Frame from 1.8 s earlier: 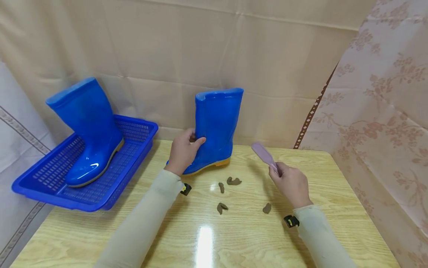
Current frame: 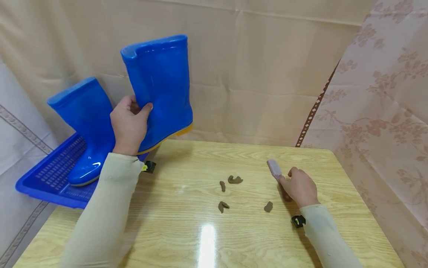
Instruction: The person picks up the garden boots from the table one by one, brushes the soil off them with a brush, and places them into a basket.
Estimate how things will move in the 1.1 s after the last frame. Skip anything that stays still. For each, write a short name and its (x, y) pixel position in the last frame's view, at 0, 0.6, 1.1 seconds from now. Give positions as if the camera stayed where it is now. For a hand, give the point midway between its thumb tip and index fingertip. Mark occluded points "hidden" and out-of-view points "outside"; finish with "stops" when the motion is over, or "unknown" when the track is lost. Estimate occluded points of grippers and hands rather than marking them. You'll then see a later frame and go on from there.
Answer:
blue rubber boot: (160, 95) (122, 101) (118, 116)
left hand: (148, 100) (109, 108) (105, 120)

